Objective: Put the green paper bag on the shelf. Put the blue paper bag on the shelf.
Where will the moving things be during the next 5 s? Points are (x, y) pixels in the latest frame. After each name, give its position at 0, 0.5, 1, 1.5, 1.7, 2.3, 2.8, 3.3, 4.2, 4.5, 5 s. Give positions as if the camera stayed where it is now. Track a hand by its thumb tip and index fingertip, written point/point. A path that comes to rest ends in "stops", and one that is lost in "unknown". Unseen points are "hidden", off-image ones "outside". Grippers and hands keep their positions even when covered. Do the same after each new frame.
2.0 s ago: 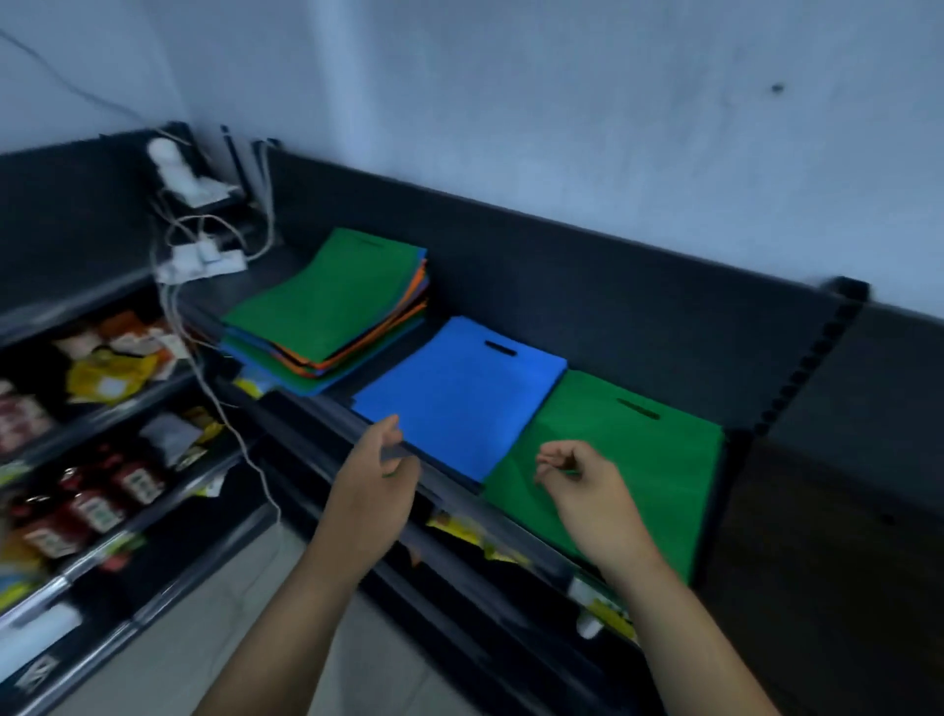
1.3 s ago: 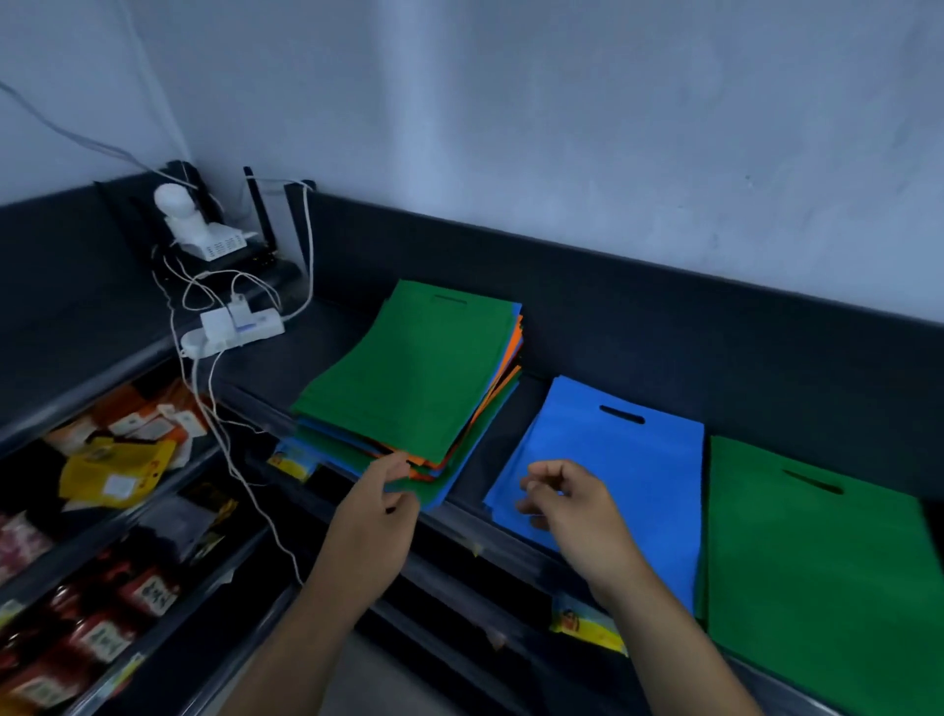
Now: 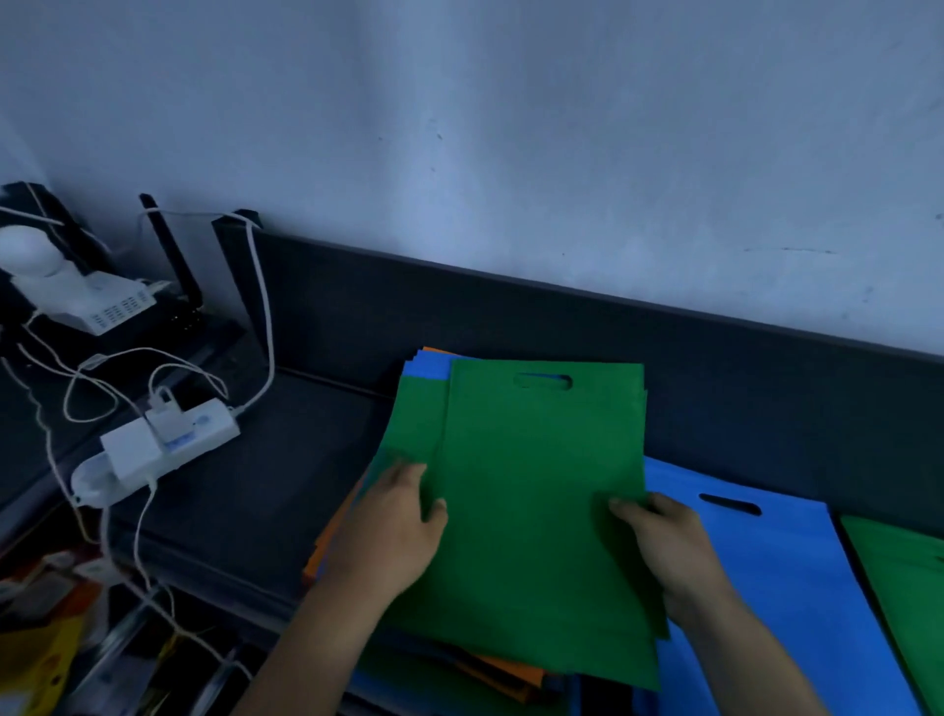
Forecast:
green bags: (531, 509) (538, 515) (537, 527) (607, 600) (710, 644) outside outside stops
blue bags: (431, 365) (431, 365) (431, 365) (431, 365) (431, 365) (431, 365) (431, 365) (431, 365) (493, 561) (503, 577) (549, 589)
left hand: (442, 489)/(420, 451) (421, 485)/(408, 447) (437, 477)/(436, 452) (539, 519)/(536, 478) (635, 562)/(643, 527) outside/(908, 603) outside/(943, 622) (626, 532)/(609, 485) (444, 519)/(419, 472) (448, 531)/(421, 483) (450, 520)/(427, 493)
right hand: (610, 504)/(606, 509) (616, 519)/(609, 513) (610, 542)/(598, 516) (729, 633)/(710, 597) (870, 691)/(843, 649) outside outside (912, 626)/(901, 611) (604, 546)/(606, 541) (609, 545)/(607, 541) (617, 548)/(615, 546)

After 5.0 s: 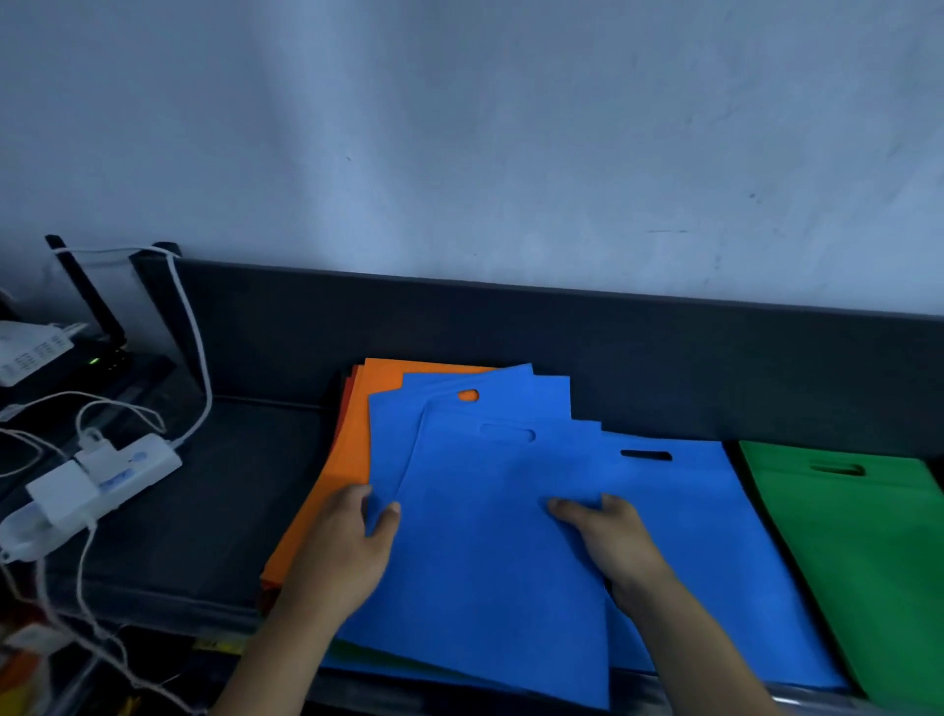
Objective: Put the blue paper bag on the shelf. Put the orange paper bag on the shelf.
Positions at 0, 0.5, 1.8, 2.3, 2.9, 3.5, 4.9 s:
blue bags: (484, 531) (509, 515) (717, 563) (694, 543) stops
orange bags: (339, 465) (339, 465) (339, 465) (339, 465) (490, 506) (520, 519) (601, 542)
left hand: (399, 501)/(377, 484) (447, 489)/(426, 469) (597, 485)/(556, 458) (545, 441)/(526, 422) (402, 477)/(376, 459) (396, 497)/(384, 474) (515, 456)/(525, 463)
right hand: (548, 500)/(548, 500) (577, 492)/(568, 477) (770, 486)/(761, 467) (722, 486)/(721, 464) (547, 463)/(546, 471) (563, 491)/(570, 485) (710, 543)/(705, 515)

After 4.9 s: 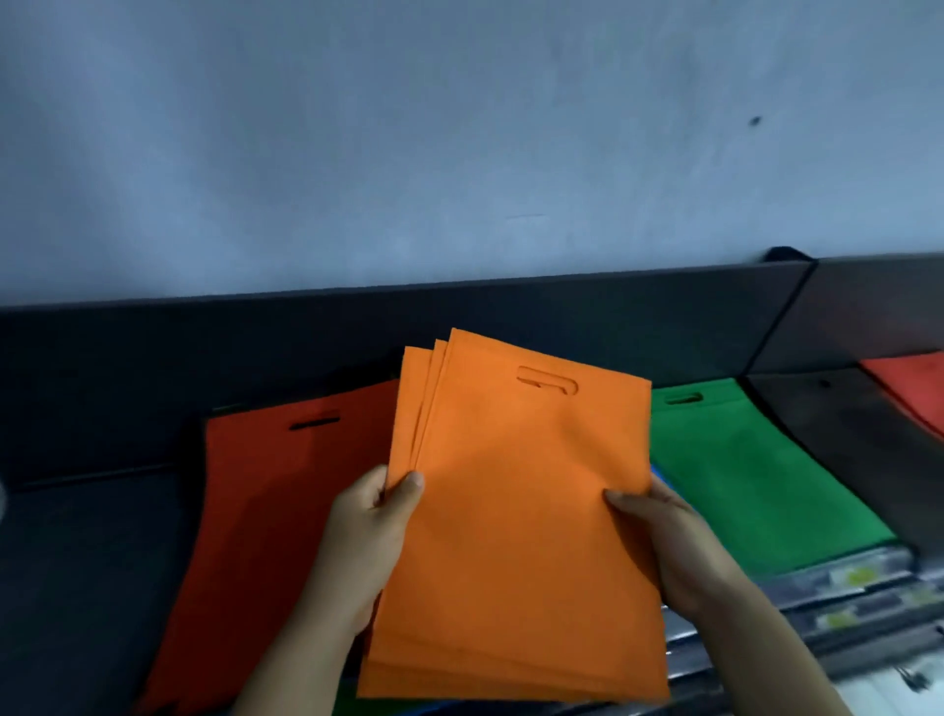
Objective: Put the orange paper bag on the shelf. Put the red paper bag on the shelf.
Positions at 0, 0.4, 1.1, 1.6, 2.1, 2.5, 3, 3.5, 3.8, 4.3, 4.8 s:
orange bags: (519, 520) (837, 543) outside outside outside outside outside stops
left hand: (425, 465)/(437, 468) (767, 470)/(755, 478) outside outside outside outside outside outside outside outside outside
right hand: (610, 493)/(601, 469) outside/(921, 526) outside outside outside outside outside outside outside (843, 568)/(827, 563) (564, 515)/(550, 513)

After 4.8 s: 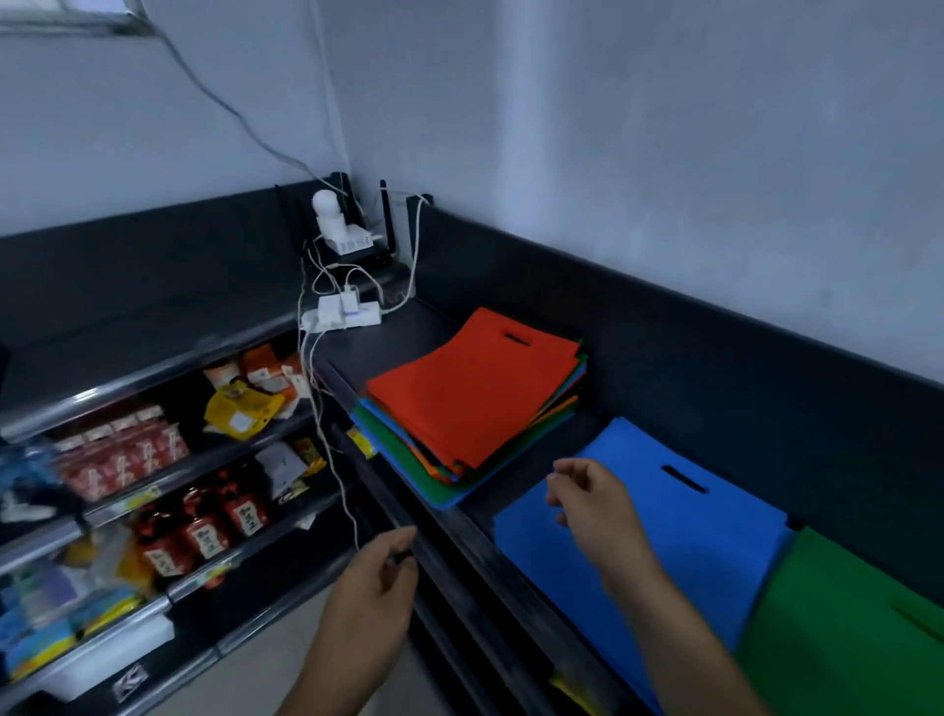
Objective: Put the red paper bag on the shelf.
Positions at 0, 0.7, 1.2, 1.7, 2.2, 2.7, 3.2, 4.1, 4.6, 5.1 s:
red bags: (475, 384) (475, 384) (483, 397) (492, 403) (507, 403) (729, 673) outside hidden hidden hidden
left hand: (409, 554)/(421, 528) (449, 381)/(450, 364) (451, 371)/(462, 355) (441, 352)/(453, 341) (483, 336)/(498, 341) (688, 530)/(714, 522) outside unknown
right hand: (556, 475)/(553, 468) (547, 398)/(561, 406) (542, 419)/(546, 421) (540, 416)/(545, 419) (561, 431)/(575, 418) outside unknown

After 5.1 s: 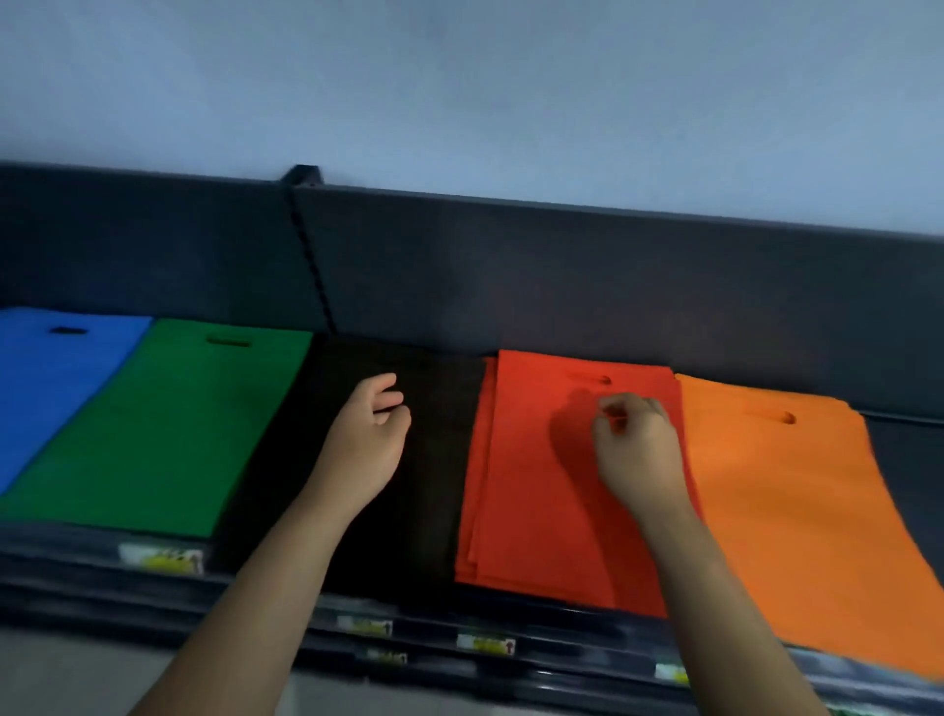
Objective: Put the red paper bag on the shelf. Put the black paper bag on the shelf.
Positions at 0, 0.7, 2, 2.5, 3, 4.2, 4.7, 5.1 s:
black bags: outside outside outside outside outside (239, 476) (352, 453) (350, 438)
left hand: (403, 406)/(394, 372) outside outside outside outside (139, 416)/(172, 398) (271, 408)/(249, 424) (254, 393)/(263, 374)
right hand: (606, 427)/(602, 411) outside outside outside outside (272, 526)/(279, 511) (421, 467)/(428, 459) (423, 437)/(447, 425)

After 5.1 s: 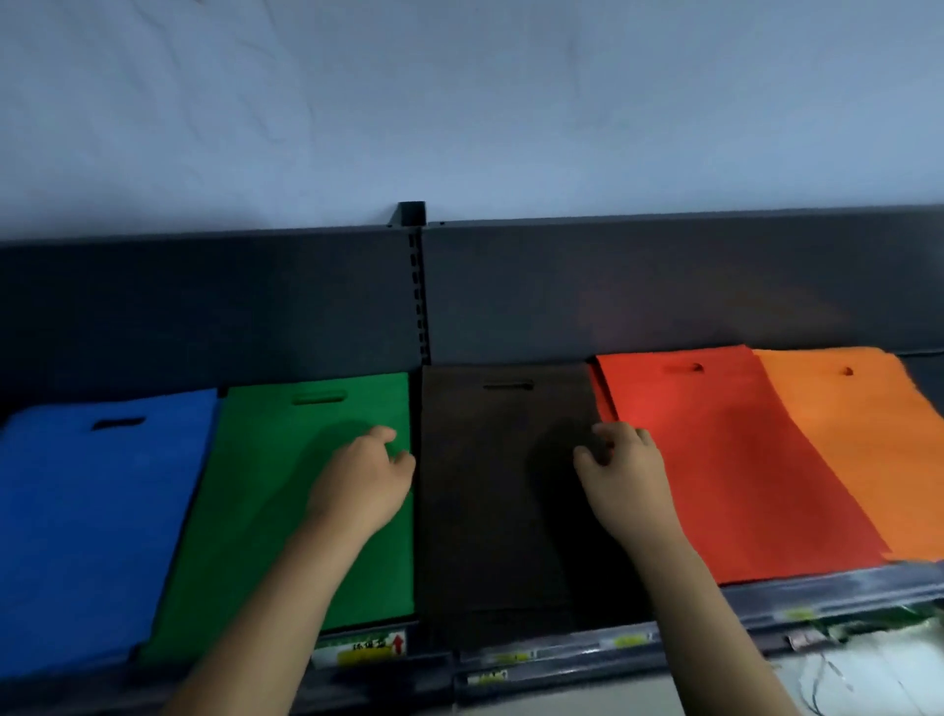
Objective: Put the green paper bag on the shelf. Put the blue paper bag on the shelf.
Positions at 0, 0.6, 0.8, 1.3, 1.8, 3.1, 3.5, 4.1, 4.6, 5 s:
green bags: outside outside outside outside outside outside (60, 545) (303, 511) (278, 494) (278, 494)
left hand: (404, 450)/(392, 428) (75, 522)/(57, 478) outside outside outside outside outside (202, 472)/(178, 439) (28, 504)/(8, 468) outside
right hand: (581, 457)/(594, 440) (275, 459)/(279, 453) (79, 498)/(77, 495) outside outside outside (118, 485)/(122, 482) (364, 471)/(373, 470) (278, 464)/(288, 436) outside

